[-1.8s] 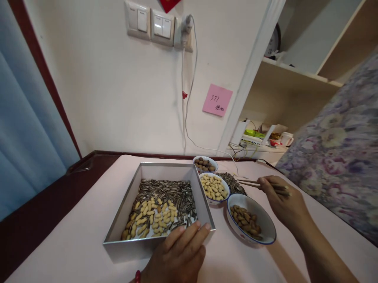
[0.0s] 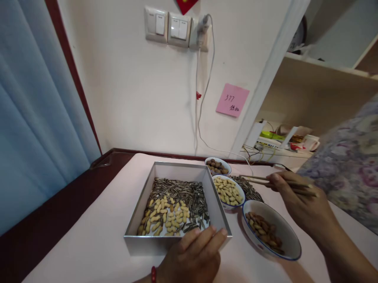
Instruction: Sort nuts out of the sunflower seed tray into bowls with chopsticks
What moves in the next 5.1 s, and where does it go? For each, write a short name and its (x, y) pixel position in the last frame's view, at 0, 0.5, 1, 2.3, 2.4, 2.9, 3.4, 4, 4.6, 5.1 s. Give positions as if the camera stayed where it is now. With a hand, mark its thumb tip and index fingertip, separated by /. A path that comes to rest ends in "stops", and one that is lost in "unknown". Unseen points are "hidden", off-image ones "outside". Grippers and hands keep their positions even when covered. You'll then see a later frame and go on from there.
pair of wooden chopsticks: (275, 184) (198, 189) (200, 188) (206, 191) (198, 190) (198, 189) (297, 195) (272, 192) (197, 184) (209, 186)
right hand: (270, 175)/(266, 181) (198, 180)/(200, 194) (199, 180)/(201, 194) (204, 183)/(204, 196) (195, 182)/(197, 195) (194, 181)/(197, 195) (295, 183)/(282, 187) (267, 183)/(257, 187) (193, 176)/(196, 188) (207, 178)/(207, 190)

